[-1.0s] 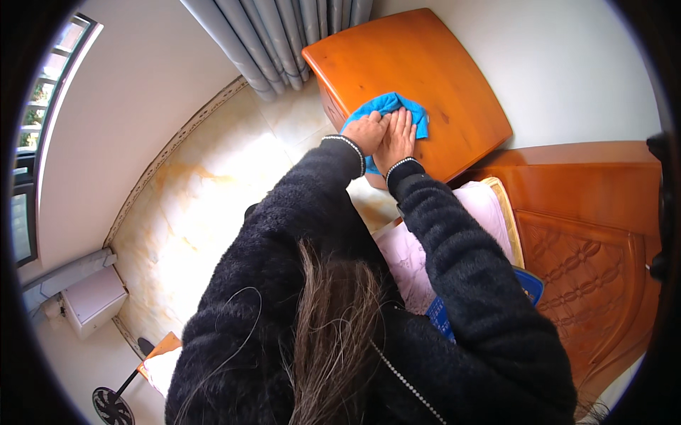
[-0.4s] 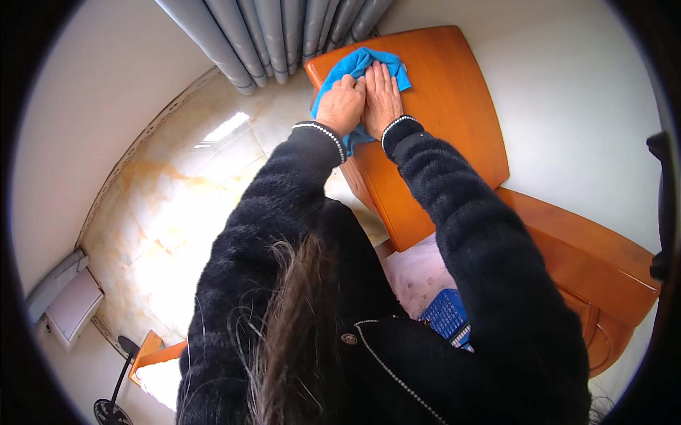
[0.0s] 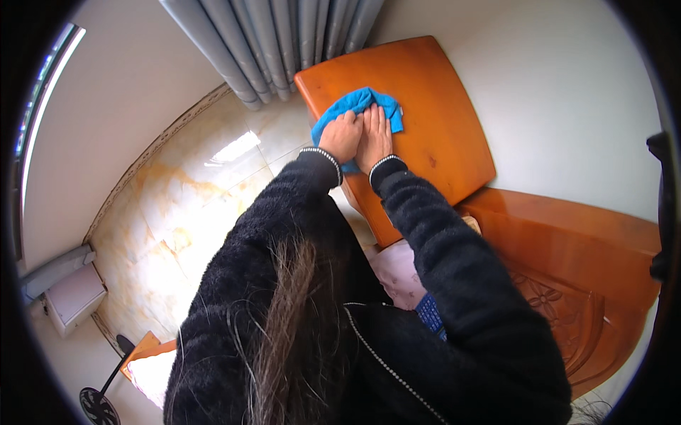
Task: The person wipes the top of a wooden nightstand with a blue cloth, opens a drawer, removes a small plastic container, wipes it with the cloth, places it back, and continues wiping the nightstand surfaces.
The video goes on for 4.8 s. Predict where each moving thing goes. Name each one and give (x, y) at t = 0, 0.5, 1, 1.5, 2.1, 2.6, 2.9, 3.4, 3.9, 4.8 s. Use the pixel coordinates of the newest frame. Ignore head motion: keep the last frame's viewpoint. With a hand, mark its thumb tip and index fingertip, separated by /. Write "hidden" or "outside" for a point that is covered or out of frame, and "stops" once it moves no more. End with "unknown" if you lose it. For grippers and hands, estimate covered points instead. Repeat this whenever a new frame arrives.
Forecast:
blue cloth: (356, 109) (387, 151) (344, 84) (368, 44) (438, 82) (413, 168) (377, 192) (295, 212) (231, 228) (109, 253)
blue plastic basket: (433, 317) (433, 317) (433, 317) (433, 317) (433, 317) (433, 317) (433, 317) (448, 326) (472, 293) (287, 207)
left hand: (357, 134)/(360, 121) (376, 183)/(389, 162) (338, 120)/(345, 95) (362, 73)/(373, 49) (436, 106)/(446, 93) (406, 194)/(420, 176) (367, 200)/(379, 195) (267, 201)/(278, 193) (204, 228)/(204, 219) (101, 268)/(92, 257)
right hand: (356, 131)/(366, 108) (377, 174)/(401, 148) (340, 111)/(355, 82) (370, 64)/(378, 39) (434, 104)/(455, 84) (401, 192)/(426, 169) (379, 223)/(385, 207) (463, 341)/(487, 322) (436, 286)/(445, 287) (313, 320)/(324, 271)

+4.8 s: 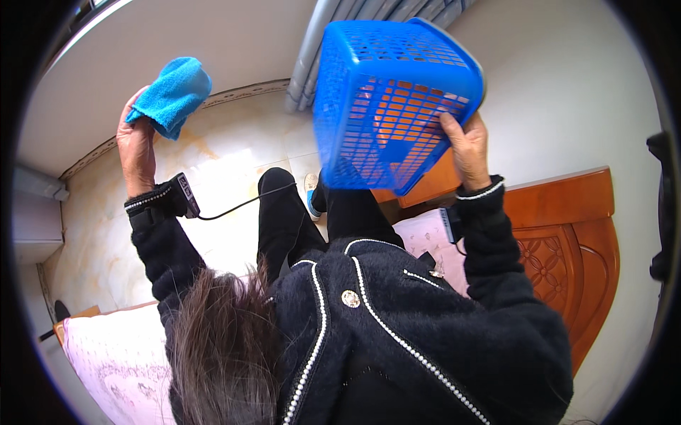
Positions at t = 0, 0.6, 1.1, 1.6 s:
blue cloth: (172, 97) (265, 70) (239, 61) (247, 62)
blue plastic basket: (394, 104) (304, 142) (280, 136) (277, 143)
left hand: (148, 106)/(149, 88) (245, 86)/(277, 46) (237, 86)/(251, 45) (206, 110)/(237, 78)
right hand: (444, 115)/(443, 100) (352, 107)/(343, 119) (332, 98)/(323, 120) (325, 110)/(318, 124)

